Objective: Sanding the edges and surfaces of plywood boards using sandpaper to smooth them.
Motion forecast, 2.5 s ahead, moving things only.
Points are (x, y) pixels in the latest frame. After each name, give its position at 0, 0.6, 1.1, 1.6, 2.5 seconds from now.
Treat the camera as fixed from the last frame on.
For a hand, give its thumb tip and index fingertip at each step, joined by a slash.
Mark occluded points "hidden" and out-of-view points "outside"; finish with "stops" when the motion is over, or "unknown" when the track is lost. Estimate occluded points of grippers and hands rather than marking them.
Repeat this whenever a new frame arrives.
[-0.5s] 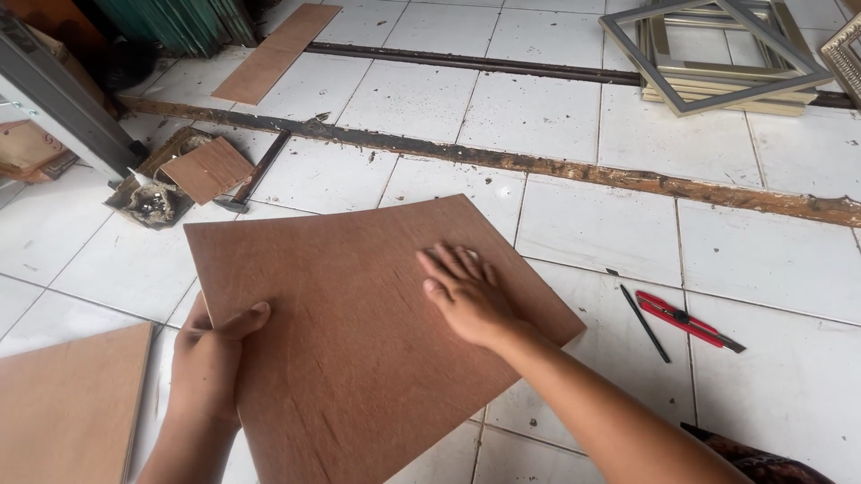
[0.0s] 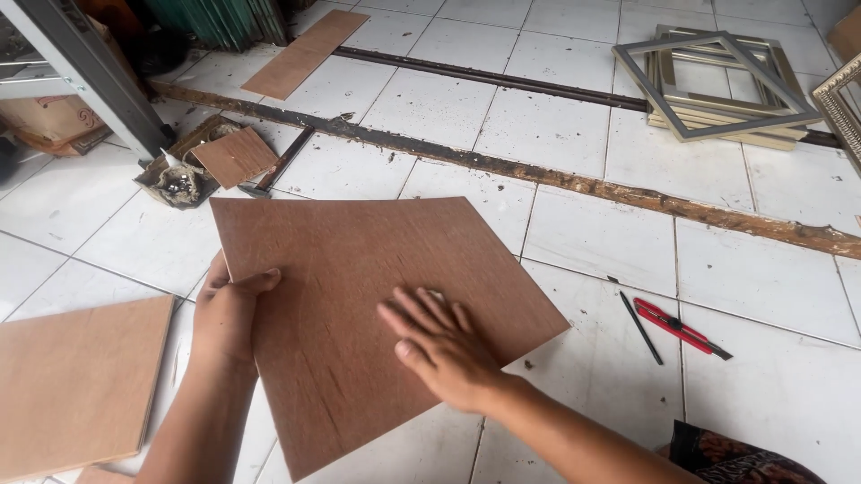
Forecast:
small piece of sandpaper: (432, 301) (465, 311) (458, 300) (429, 306) (426, 301)
left hand: (269, 274)/(245, 244) (255, 279)/(212, 240) (267, 280)/(225, 238) (258, 274)/(228, 246) (288, 278)/(257, 237)
right hand: (443, 331)/(448, 306) (468, 324)/(460, 293) (434, 321)/(423, 288) (397, 342)/(383, 304) (423, 328)/(420, 289)

